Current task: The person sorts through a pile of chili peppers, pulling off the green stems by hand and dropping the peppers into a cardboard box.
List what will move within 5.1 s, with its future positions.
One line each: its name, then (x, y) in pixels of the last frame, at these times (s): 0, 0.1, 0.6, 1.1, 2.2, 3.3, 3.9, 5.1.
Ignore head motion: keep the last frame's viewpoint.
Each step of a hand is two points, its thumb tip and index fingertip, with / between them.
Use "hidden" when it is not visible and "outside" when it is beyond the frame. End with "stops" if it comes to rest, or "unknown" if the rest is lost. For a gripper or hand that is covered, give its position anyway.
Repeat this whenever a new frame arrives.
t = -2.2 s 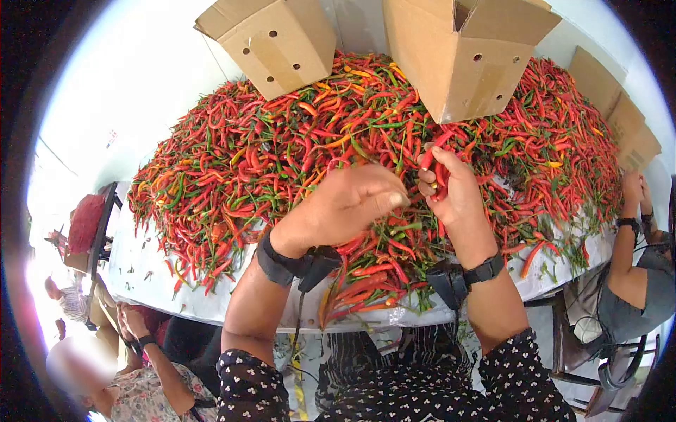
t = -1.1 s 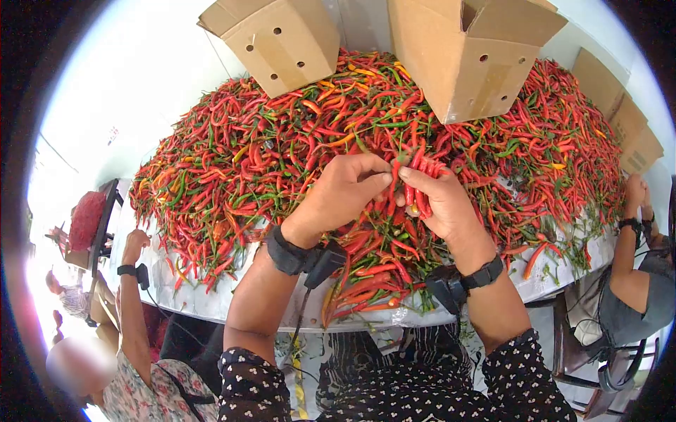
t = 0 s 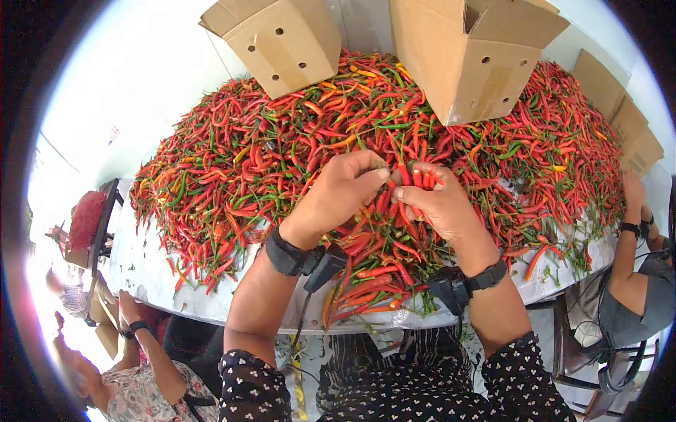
bunch of red chilies: (418, 186) (418, 186) (444, 175) (433, 181) (432, 173) (439, 178) (417, 184) (603, 35)
small red chili: hidden hidden hidden (389, 175) (408, 170) hidden hidden hidden
small red chili: hidden hidden hidden hidden hidden (379, 199) (402, 171) hidden
left hand: (385, 172)/(385, 182) (387, 170)/(388, 180) (402, 216)/(400, 208) (388, 190)/(388, 177) (387, 189)/(384, 196) (377, 207)/(376, 182) (393, 185)/(391, 161) (384, 174)/(380, 175)
right hand: (395, 191)/(394, 180) (395, 193)/(394, 181) (441, 154)/(436, 151) (424, 159)/(419, 159) (411, 170)/(413, 169) (436, 153)/(430, 158) (404, 177)/(400, 174) unknown

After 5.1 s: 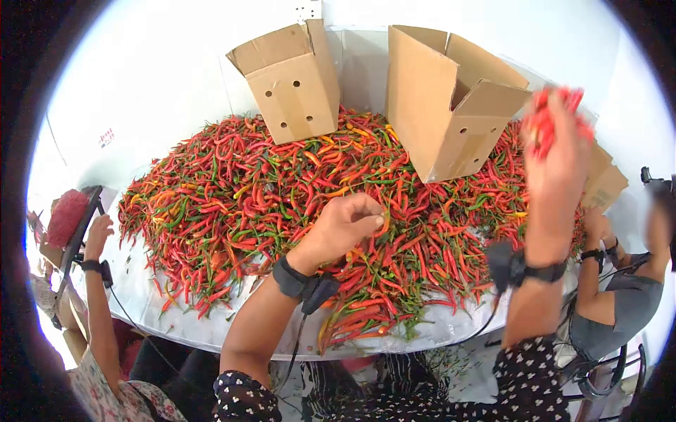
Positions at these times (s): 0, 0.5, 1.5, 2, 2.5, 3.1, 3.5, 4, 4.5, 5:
bunch of red and orange chilies: hidden hidden hidden (378, 221) (397, 238) (398, 239) (407, 246) (404, 245) (399, 245) (398, 252)
orange-red chili: hidden hidden hidden hidden hidden (371, 232) (388, 220) (396, 229) (398, 242) hidden
left hand: (381, 221)/(378, 222) (385, 253)/(389, 250) (348, 231)/(352, 227) (367, 232)/(368, 233) (368, 272)/(366, 259) (359, 235)/(365, 225) (368, 239)/(374, 230) (372, 247)/(368, 246) (341, 231)/(335, 226) (338, 273)/(330, 260)
right hand: (560, 95)/(548, 93) (486, 164)/(481, 153) (389, 221)/(376, 210) (398, 228)/(387, 212) (398, 229)/(394, 219) (385, 255)/(382, 247) (399, 228)/(391, 220) (394, 240)/(389, 229) (401, 227)/(394, 234) (394, 234)/(389, 244)

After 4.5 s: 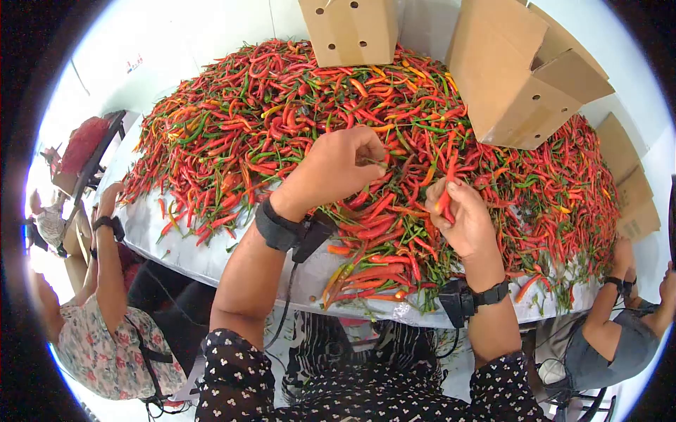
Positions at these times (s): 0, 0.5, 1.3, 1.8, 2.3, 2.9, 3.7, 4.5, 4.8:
bunch of red and orange chilies: (446, 200) (443, 209) (445, 207) (446, 205) (441, 203) (444, 203) (442, 205) (458, 200) (462, 199)
slender red chili: hidden (382, 203) (381, 194) (416, 181) (426, 198) hidden hidden hidden hidden
left hand: (381, 168)/(375, 161) (366, 217)/(360, 201) (370, 212)/(366, 189) (402, 207)/(391, 195) (401, 218)/(394, 205) (365, 214)/(367, 197) (405, 176)/(403, 185) (415, 202)/(418, 194) (416, 204)/(411, 203)
right hand: (452, 180)/(442, 187) (442, 186)/(434, 196) (438, 189)/(429, 192) (434, 192)/(428, 189) (430, 194)/(424, 194) (453, 181)/(442, 185) (439, 191)/(433, 188) (457, 182)/(450, 178) (459, 183)/(453, 178)

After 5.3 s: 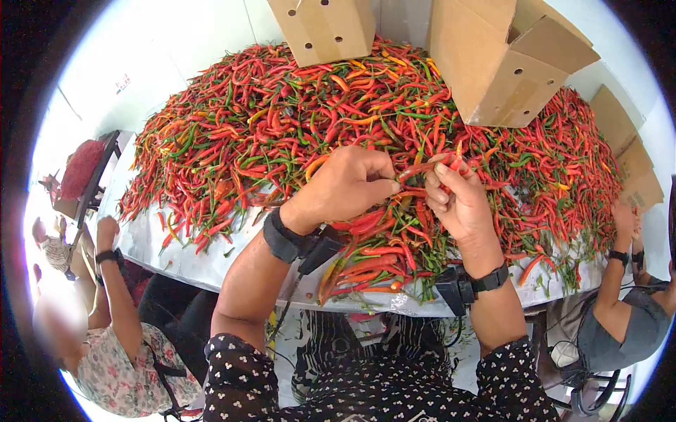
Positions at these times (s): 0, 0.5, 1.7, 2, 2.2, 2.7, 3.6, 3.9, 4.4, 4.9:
bunch of red and orange chilies: (450, 177) (462, 172) (438, 187) (438, 183) (443, 178) (444, 178) (454, 164) (454, 164) (446, 177) (436, 175)
brownish red chili: (420, 169) (456, 168) hidden hidden hidden hidden hidden hidden hidden hidden
curved red chili: hidden (364, 160) (391, 162) (426, 168) (430, 168) (426, 170) hidden hidden hidden hidden
long red chili: hidden hidden hidden hidden hidden hidden hidden hidden (343, 191) (391, 154)
left hand: (393, 186)/(382, 190) (360, 154)/(350, 158) (363, 147)/(373, 142) (398, 179)/(405, 169) (401, 185)/(405, 169) (397, 184)/(392, 184) (356, 182)/(360, 171) (332, 167)/(331, 148) (320, 171)/(324, 168) (354, 154)/(339, 164)
right hand: (439, 167)/(436, 160) (471, 156)/(461, 156) (433, 174)/(427, 168) (426, 176)/(421, 167) (425, 172)/(423, 167) (423, 175)/(419, 168) (454, 161)/(445, 155) (452, 162)/(445, 158) (451, 162)/(441, 166) (426, 179)/(422, 165)

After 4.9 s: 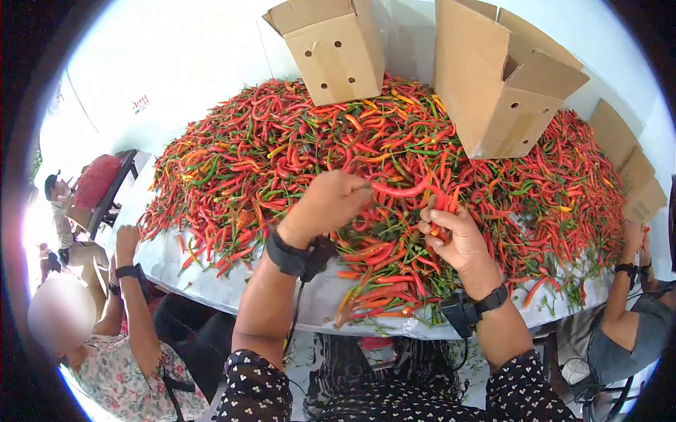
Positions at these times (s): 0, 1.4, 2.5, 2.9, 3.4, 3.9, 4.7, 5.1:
bunch of red and orange chilies: (443, 209) (458, 210) (449, 223) (447, 222) (449, 219) stops
long red chili: (401, 191) (438, 204) (438, 224) (435, 226) (438, 228) (433, 231) (440, 216) (437, 219)
red chili with leaf: hidden hidden hidden (418, 193) (427, 206) (422, 210) hidden hidden
left hand: (369, 192)/(356, 201) (383, 207)/(386, 206) (376, 221)/(380, 201) (391, 214)/(395, 208) (404, 226)/(403, 219) (394, 213)/(391, 214) (374, 200)/(392, 188) (360, 189)/(372, 173)
right hand: (434, 213)/(430, 200) (463, 187)/(453, 197) (450, 194)/(446, 205) (445, 201)/(438, 198) (444, 204)/(438, 201) (433, 211)/(432, 206) (459, 191)/(447, 197) (452, 196)/(444, 200)

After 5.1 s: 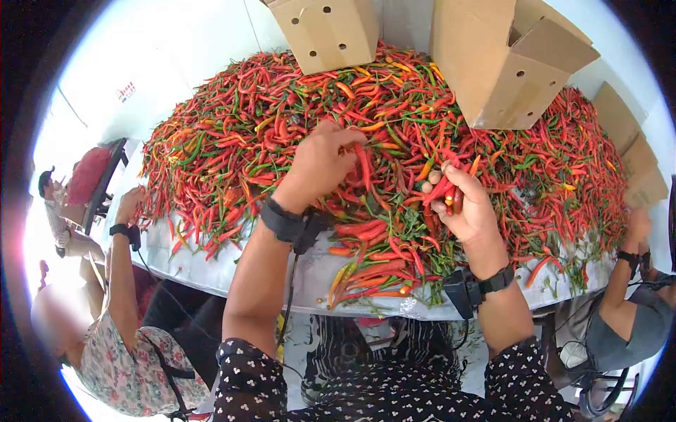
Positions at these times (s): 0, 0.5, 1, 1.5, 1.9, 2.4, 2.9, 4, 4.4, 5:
bunch of red and orange chilies: (448, 187) (444, 191) (451, 186) (452, 185) (458, 181) (455, 179) (453, 188) (444, 190) (433, 201) (438, 190)
thick red chili: (364, 167) (415, 156) (436, 172) (435, 171) (438, 169) (447, 172) (450, 189) (440, 195) (424, 215) (426, 201)
small red chili: hidden hidden hidden hidden hidden hidden hidden (385, 149) (421, 176) (425, 184)
left hand: (351, 159)/(364, 141) (391, 172)/(391, 159) (404, 196)/(404, 186) (405, 194)/(399, 191) (387, 173)/(377, 175) (361, 184)/(362, 172) (366, 156)/(373, 154) (383, 158)/(383, 157) (416, 192)/(413, 187) (408, 200)/(405, 199)
right hand: (452, 166)/(444, 171) (435, 181)/(427, 172) (450, 166)/(443, 159) (449, 166)/(442, 158) (457, 164)/(451, 159) (474, 155)/(464, 159) (464, 160)/(454, 167) (450, 166)/(442, 170) (429, 184)/(419, 178) (439, 173)/(433, 167)

